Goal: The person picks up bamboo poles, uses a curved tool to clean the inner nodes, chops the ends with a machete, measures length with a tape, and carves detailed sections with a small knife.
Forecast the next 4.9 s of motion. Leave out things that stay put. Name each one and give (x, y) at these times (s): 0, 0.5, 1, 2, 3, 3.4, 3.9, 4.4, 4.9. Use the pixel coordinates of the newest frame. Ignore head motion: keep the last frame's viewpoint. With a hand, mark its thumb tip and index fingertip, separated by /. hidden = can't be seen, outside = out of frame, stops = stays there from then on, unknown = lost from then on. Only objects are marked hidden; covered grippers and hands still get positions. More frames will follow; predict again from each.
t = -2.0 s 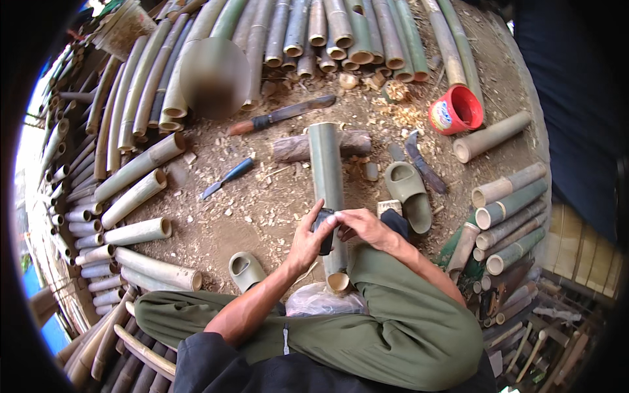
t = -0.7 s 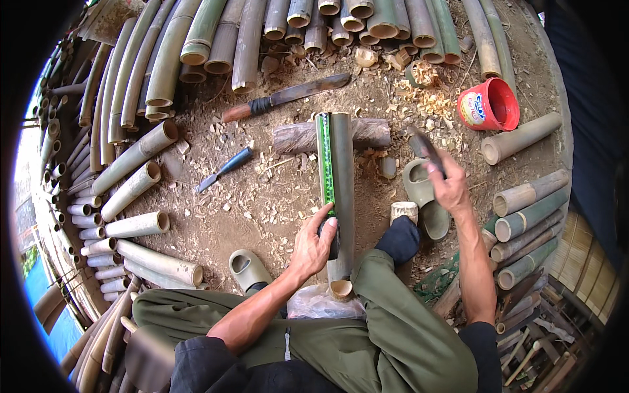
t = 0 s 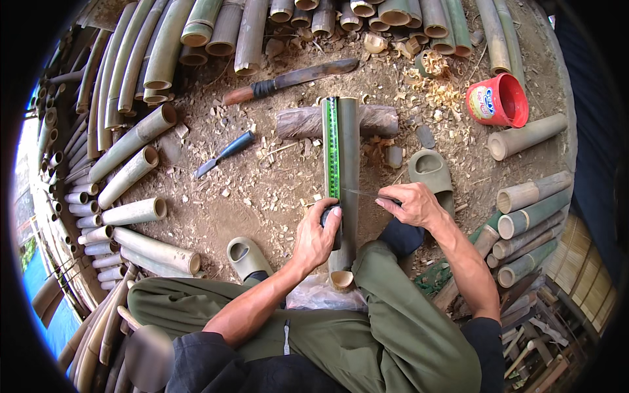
tape measure: (332, 224) (331, 223) (287, 201) hidden (299, 224) stops
curved knife: (378, 197) (424, 189) (477, 154) stops
short green bamboo tube: (344, 187) (344, 187) (344, 187) (342, 174) (341, 150) stops
machete with wooden handle: (290, 80) (290, 80) (290, 80) (290, 80) (284, 84) (474, 68) (509, 115) (420, 142) (393, 125)
left hand: (337, 211)/(332, 202) (335, 208)/(325, 197) (287, 186)/(270, 173) (360, 170)/(330, 157) (249, 126)/(243, 118) (312, 94)/(298, 36) (321, 139)/(308, 117) (176, 76)/(153, 85) (133, 100)/(142, 107)
right hand: (380, 203)/(381, 194) (417, 192)/(424, 188) (445, 219)/(462, 201) (393, 265)/(409, 252) (290, 172)/(306, 146) (464, 82)/(436, 71) (517, 122)/(501, 113) (403, 178)/(423, 171) (391, 170)/(406, 161)

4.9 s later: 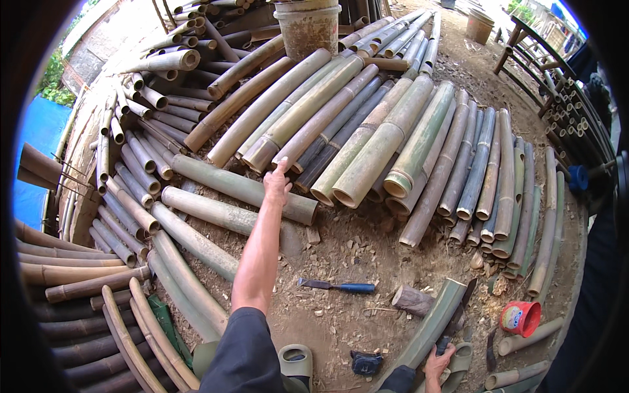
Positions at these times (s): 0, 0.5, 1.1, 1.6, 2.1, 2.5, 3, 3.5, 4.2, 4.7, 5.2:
machete with wooden handle: (454, 319) (456, 323) (459, 322) (454, 322) (454, 324) (452, 321) (447, 320) (446, 320) (443, 335) (458, 339) (458, 339)
long dark bamboo pole: (337, 124) (337, 124) (337, 124) (337, 124) (337, 124) (325, 89) (327, 74) (122, 185) (267, 215) (382, 265) (477, 279)
slim pinkish-tan bamboo pole: (324, 116) (338, 102) (356, 121) stops
yellowish bamboo pole: (303, 111) (303, 111) (312, 114) (311, 114) (308, 105) (327, 107) stops
left hand: (284, 158)/(281, 168) (295, 119)/(300, 139) (275, 165)/(261, 149) (244, 146)/(248, 152) (257, 144)/(265, 155) (306, 98)/(269, 99) (321, 75)/(287, 50) unknown
right hand: (434, 346)/(447, 344) (428, 347)/(443, 342) (429, 350)/(443, 341) (426, 353)/(440, 343) (426, 351)/(439, 343) (424, 351)/(435, 345) (419, 351)/(431, 346) (423, 348)/(439, 340) (419, 366)/(436, 355) (372, 388)/(377, 355) (429, 376)/(435, 356)

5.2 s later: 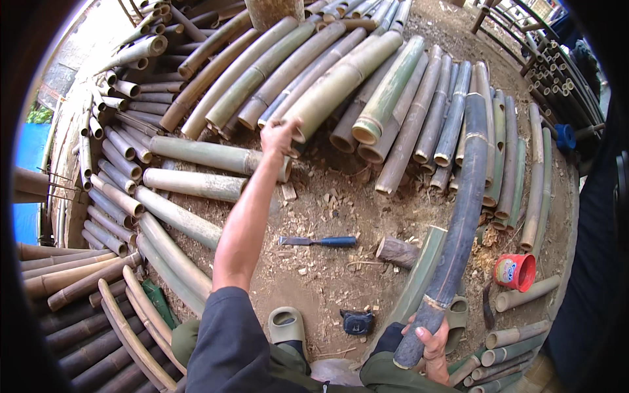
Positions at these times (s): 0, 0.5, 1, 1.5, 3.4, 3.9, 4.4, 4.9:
machete with wooden handle: (447, 288) (447, 288) (447, 288) (447, 288) (489, 308) (454, 312) (445, 327) (482, 315)
long dark bamboo pole: (462, 226) (457, 230) (423, 191) (436, 198) (384, 356) (382, 362) (373, 363) (336, 178)
left hand: (303, 120)/(293, 125) (282, 106)/(270, 122) (447, 222)/(428, 206) (452, 236)/(435, 202) outside/(398, 370) outside/(402, 376) outside/(407, 374) (370, 199)/(351, 172)
right hand: (421, 330)/(425, 309) (421, 328)/(426, 306) (376, 320)/(401, 285) (406, 296)/(428, 279) (466, 323)/(473, 311) (456, 317)/(459, 314) (448, 330)/(454, 327) (475, 338)/(486, 322)

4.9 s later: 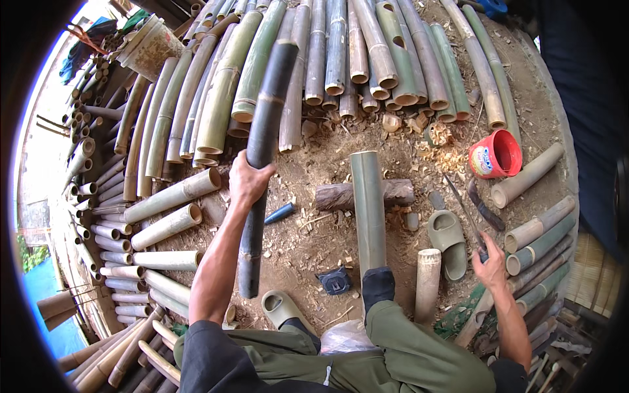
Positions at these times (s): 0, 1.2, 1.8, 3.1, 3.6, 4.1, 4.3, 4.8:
machete with wooden handle: (470, 224) (236, 218) (330, 241) (323, 233) (322, 235) (320, 225) (328, 223) (333, 269)
long dark bamboo pole: (259, 162) (257, 180) stops
thick pale bamboo mallet: (427, 285) (425, 328) (415, 269) (491, 183) (507, 192) (490, 186) (493, 199) (468, 213)
left hand: (273, 166)/(251, 153) (272, 183)/(269, 179) (314, 223)/(295, 219) (314, 228)/(293, 228) (317, 229)/(286, 234) (317, 216)/(288, 210) (326, 209)/(296, 201) (309, 269)/(303, 261)
right hand: (477, 253)/(483, 230) (423, 314)/(447, 296) (411, 311)/(436, 285) (478, 176)/(498, 131) (487, 191)/(513, 154) (462, 227)/(499, 185) (459, 252)/(486, 216) (449, 257)/(473, 221)

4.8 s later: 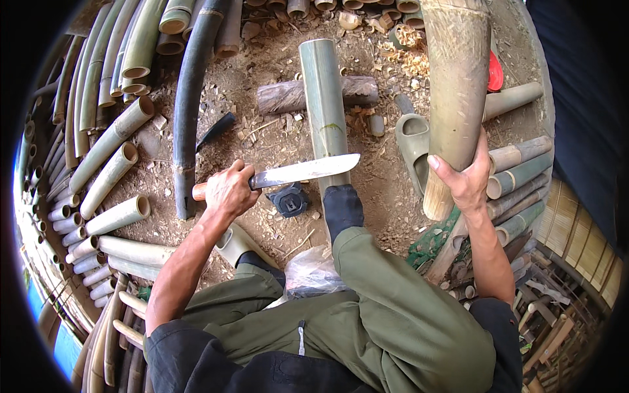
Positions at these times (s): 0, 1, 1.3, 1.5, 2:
machete with wooden handle: (280, 176) (278, 170) (277, 167) (278, 164) (279, 160)
thick pale bamboo mallet: (456, 103) (352, 278) (342, 272) (387, 167) (339, 289)
left hand: (256, 187)/(249, 179) (245, 179)/(243, 172) (245, 174)/(241, 169) (248, 173)/(243, 170) (251, 170)/(247, 164)
right hand: (434, 157)/(459, 117) (386, 228)/(363, 223) (392, 237)/(363, 225) (409, 189)/(384, 159) (390, 234)/(364, 225)

